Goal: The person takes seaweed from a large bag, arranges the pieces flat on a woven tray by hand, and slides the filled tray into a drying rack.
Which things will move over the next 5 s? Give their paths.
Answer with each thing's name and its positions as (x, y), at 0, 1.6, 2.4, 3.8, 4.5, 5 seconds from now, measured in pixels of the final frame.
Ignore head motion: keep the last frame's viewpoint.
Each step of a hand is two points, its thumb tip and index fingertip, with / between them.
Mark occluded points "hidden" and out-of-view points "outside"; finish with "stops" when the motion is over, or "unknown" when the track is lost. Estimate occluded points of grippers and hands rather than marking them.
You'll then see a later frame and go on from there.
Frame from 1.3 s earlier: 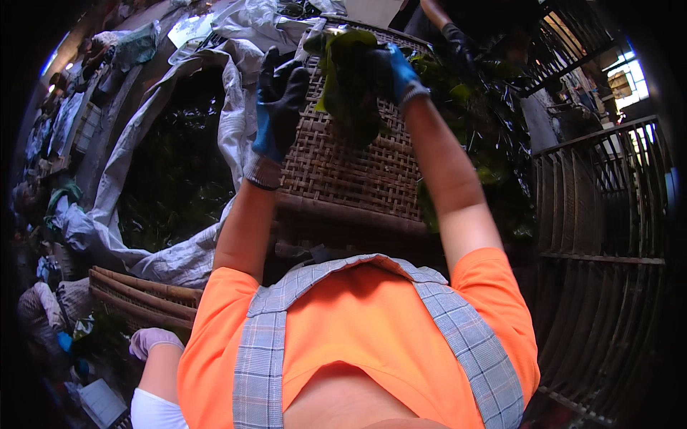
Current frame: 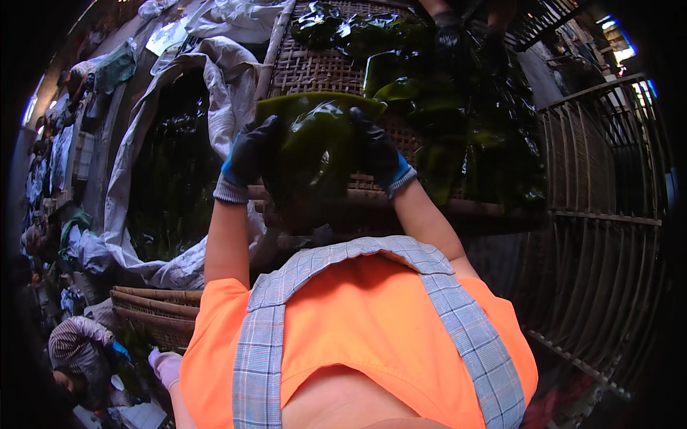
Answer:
wide green seaweed sheet: (317, 145) (352, 148) (338, 146) (343, 152) stops
glossy green seaweed piece: hidden hidden (363, 39) (363, 90) (295, 100) (338, 112)
left hand: (271, 125)/(282, 120) (356, 139)/(366, 125) (357, 138)/(349, 126) (338, 82)/(340, 65) (276, 81)/(275, 74) (331, 81)/(323, 71)
right hand: (352, 124)/(334, 115) (425, 163)/(419, 147) (362, 60)/(376, 37) (397, 75)/(385, 71) (318, 76)/(316, 76) (381, 106)/(387, 92)

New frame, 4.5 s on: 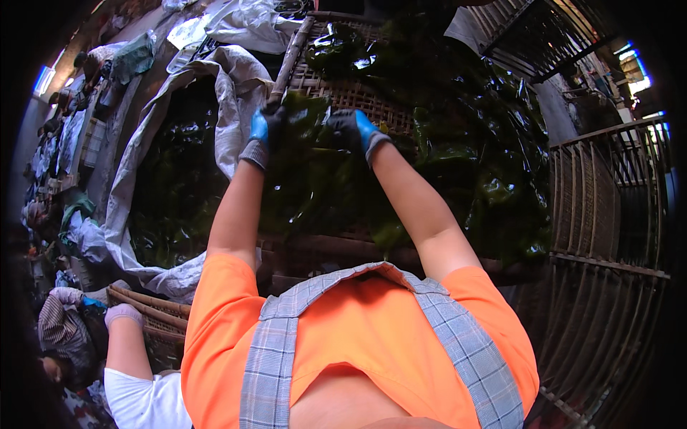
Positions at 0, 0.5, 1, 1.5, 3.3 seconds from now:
glossy green seaweed piece: (303, 134) (345, 152) (333, 114) (313, 119) (302, 109)
left hand: (286, 110)/(286, 102) (342, 118)/(334, 106) (329, 101)/(333, 93) (304, 91)/(293, 75) (317, 117)/(318, 109)
right hand: (329, 112)/(326, 111) (391, 147)/(398, 132) (345, 121)/(336, 122) (391, 96)/(392, 86) (425, 64)/(425, 57)

